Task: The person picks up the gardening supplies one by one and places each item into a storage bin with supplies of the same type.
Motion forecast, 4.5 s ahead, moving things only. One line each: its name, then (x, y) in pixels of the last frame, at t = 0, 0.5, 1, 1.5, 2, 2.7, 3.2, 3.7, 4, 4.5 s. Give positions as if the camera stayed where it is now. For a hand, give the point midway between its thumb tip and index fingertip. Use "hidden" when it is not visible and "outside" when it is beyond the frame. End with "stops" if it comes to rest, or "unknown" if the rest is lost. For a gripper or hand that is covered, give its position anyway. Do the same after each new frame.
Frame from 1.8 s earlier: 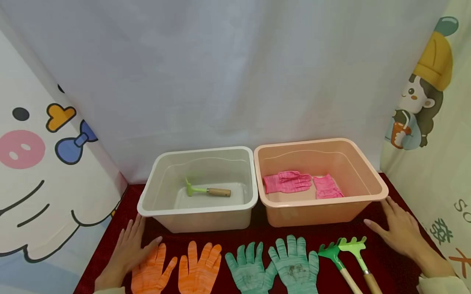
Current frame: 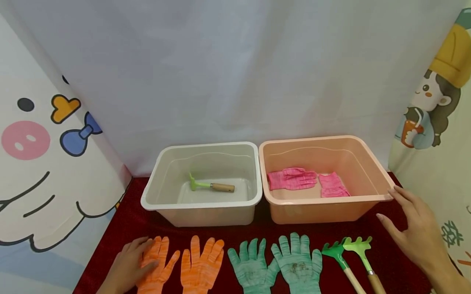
orange knit glove: (155, 270) (155, 270) (157, 268) (158, 269) (159, 267) (159, 255) (172, 240) (193, 235) (205, 237) (223, 238)
left hand: (160, 245) (160, 252) (159, 254) (158, 254) (157, 252) (158, 243) (167, 232) (188, 227) (201, 228) (218, 229)
right hand: (373, 199) (364, 203) (362, 204) (362, 204) (361, 202) (361, 199) stops

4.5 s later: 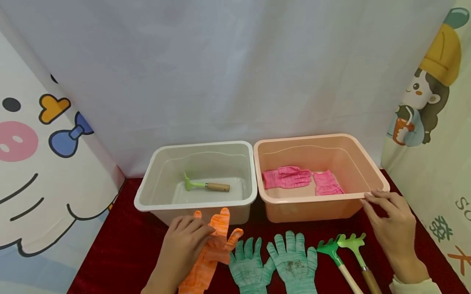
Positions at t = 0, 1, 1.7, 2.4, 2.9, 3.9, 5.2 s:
orange knit glove: (218, 238) (249, 235) (260, 234) (265, 229) (268, 225) (278, 209) (287, 190)
left hand: (214, 229) (241, 226) (252, 225) (257, 221) (259, 217) (268, 201) (277, 180)

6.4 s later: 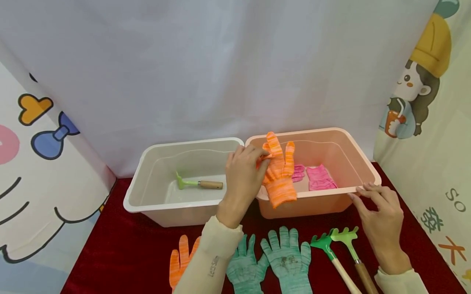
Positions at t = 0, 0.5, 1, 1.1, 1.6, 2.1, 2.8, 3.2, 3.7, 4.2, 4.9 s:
orange knit glove: (278, 171) (283, 151) (275, 185) stops
left hand: (265, 156) (268, 144) (266, 160) (263, 164) (241, 182) (222, 200) (218, 215) (215, 224) (209, 234) (207, 242) (203, 250)

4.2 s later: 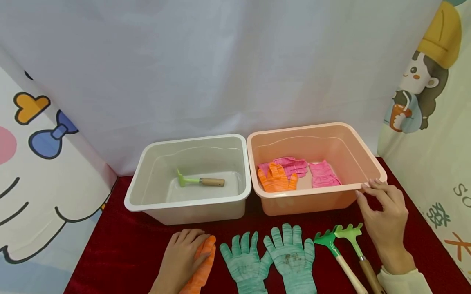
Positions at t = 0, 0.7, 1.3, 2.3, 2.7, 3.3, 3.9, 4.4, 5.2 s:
orange knit glove: (196, 266) (196, 266) (197, 266) (199, 267) (201, 267) (210, 265) (222, 259) (227, 255) (235, 247)
left hand: (209, 239) (206, 247) (206, 248) (209, 247) (209, 247) (215, 244) (229, 235) (233, 232) (238, 225)

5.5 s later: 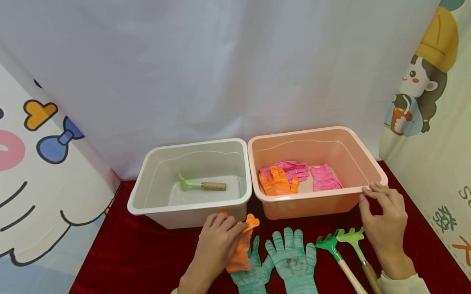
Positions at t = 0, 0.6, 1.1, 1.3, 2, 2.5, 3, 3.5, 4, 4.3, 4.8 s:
orange knit glove: (237, 242) (246, 240) (255, 239) (258, 237) (265, 233) (269, 232) (272, 231) (275, 230) (277, 230) (278, 230) (281, 224)
left hand: (243, 225) (251, 224) (260, 225) (262, 222) (270, 220) (273, 220) (276, 217) (279, 216) (280, 216) (281, 216) (284, 209)

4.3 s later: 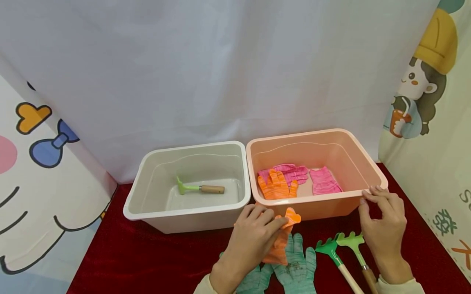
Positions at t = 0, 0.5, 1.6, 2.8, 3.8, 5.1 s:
orange knit glove: (277, 234) (280, 229) (285, 224) (291, 211) (287, 191) (287, 191)
left hand: (280, 220) (283, 214) (287, 211) (290, 197) (263, 196) (235, 260)

